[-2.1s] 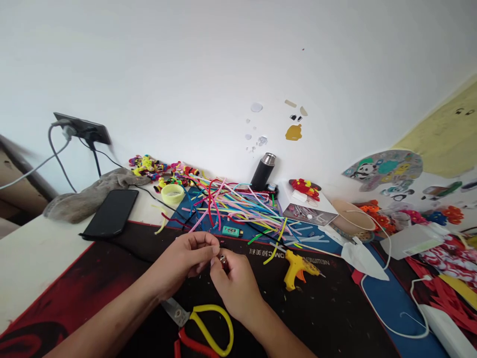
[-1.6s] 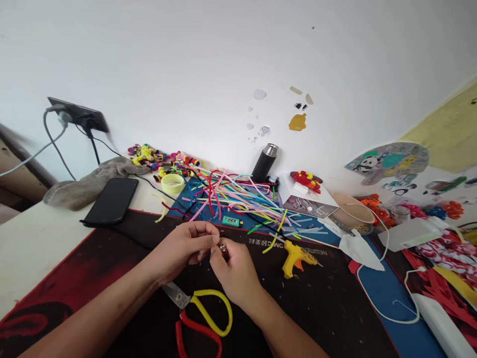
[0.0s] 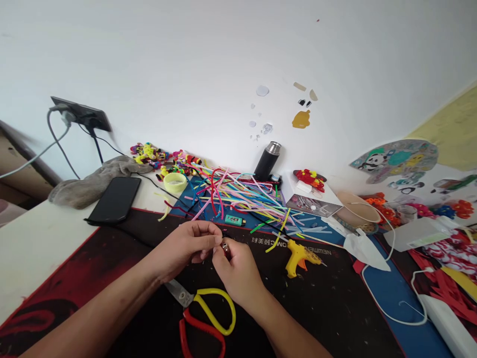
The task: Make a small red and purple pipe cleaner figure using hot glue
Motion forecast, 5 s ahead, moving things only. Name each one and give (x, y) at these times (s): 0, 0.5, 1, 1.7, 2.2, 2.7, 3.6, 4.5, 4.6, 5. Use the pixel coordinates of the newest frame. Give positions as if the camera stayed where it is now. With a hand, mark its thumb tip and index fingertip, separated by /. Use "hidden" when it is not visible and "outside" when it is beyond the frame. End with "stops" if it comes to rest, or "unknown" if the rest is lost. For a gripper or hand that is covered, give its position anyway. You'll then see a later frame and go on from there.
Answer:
small pink and brown pipe cleaner figure: (225, 248) (226, 248) (225, 248) (225, 248) (225, 248) (232, 239) (241, 233) stops
right hand: (213, 247)/(204, 259) (214, 248)/(205, 261) (213, 248)/(207, 261) (213, 248)/(209, 262) (213, 247)/(208, 260) (214, 237)/(227, 256) (225, 231)/(227, 238) (227, 229)/(234, 238) stops

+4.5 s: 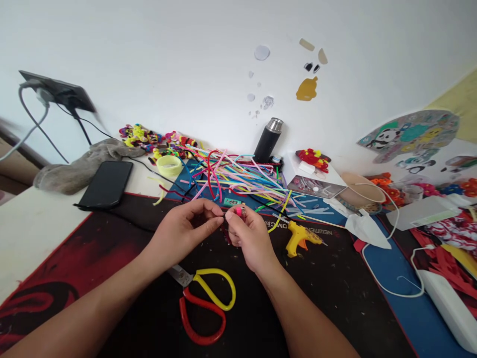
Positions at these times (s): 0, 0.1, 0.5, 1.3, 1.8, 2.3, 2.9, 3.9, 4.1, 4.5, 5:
left hand: (228, 218)/(221, 217) (227, 219)/(222, 219) (227, 219)/(222, 223) (225, 212)/(217, 220) (222, 207)/(213, 217) (226, 214)/(218, 223) (225, 217)/(220, 216) (224, 216)/(219, 220) (223, 215)/(219, 218) (224, 217)/(221, 216) (219, 216)/(219, 220)

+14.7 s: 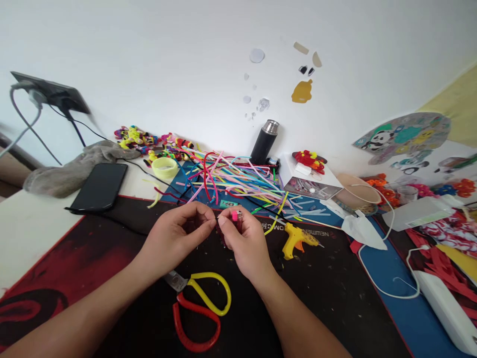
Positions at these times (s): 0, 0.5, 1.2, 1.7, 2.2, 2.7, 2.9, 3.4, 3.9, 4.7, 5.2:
small pink and brown pipe cleaner figure: (236, 217) (246, 211) (243, 215) (230, 223) (231, 224) (229, 225) (229, 226) (227, 229) stops
tiny dark pipe cleaner wire piece: (217, 219) hidden hidden (209, 222) (210, 226) (208, 227) (207, 228) (205, 231) stops
left hand: (217, 220)/(215, 226) (199, 203)/(194, 207) (180, 225)/(179, 229) (181, 223)/(183, 226) (178, 219)/(179, 222) (183, 220)/(182, 225) (184, 221)/(183, 226) (183, 222)/(182, 229) (184, 220)/(183, 225) (187, 219)/(189, 221) (191, 222)/(187, 229)
right hand: (218, 215)/(220, 223) (227, 207)/(230, 216) (222, 213)/(225, 218) (211, 222)/(212, 230) (212, 224)/(211, 231) (211, 225)/(209, 231) (210, 227)/(207, 232) (207, 231)/(205, 235) (204, 232)/(204, 238) (206, 232)/(205, 239) (206, 229)/(205, 237)

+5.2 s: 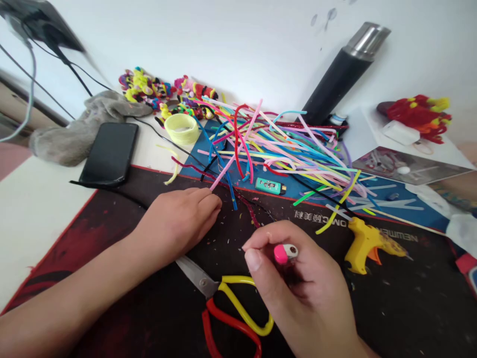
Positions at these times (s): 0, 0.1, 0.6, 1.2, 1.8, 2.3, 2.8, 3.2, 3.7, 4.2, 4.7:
small pink and brown pipe cleaner figure: (285, 255) (285, 251) (284, 241) (282, 240) (272, 234) (266, 240) (276, 236) (272, 237) (270, 239) (272, 236) (267, 242)
tiny dark pipe cleaner wire piece: (243, 249) (244, 246) (248, 235) (247, 234) (241, 232) (237, 239) (243, 238) (241, 238) (238, 240) (237, 240) (232, 244)
left hand: (218, 208)/(214, 213) (219, 208)/(215, 212) (217, 205)/(218, 207) (221, 210)/(218, 212) (238, 235)/(227, 243) (242, 240)/(231, 246) (243, 244)/(236, 248) (243, 244)/(236, 250) (240, 240)/(233, 248) (241, 242)/(230, 248) (246, 254)/(231, 254)
right hand: (248, 245)/(246, 259) (248, 245)/(249, 257) (254, 236)/(250, 244) (253, 235)/(250, 243) (246, 235)/(243, 236) (243, 241)/(240, 246) (246, 236)/(247, 243) (244, 239)/(246, 243) (239, 240)/(241, 245) (237, 241)/(240, 243) (233, 250)/(236, 244)

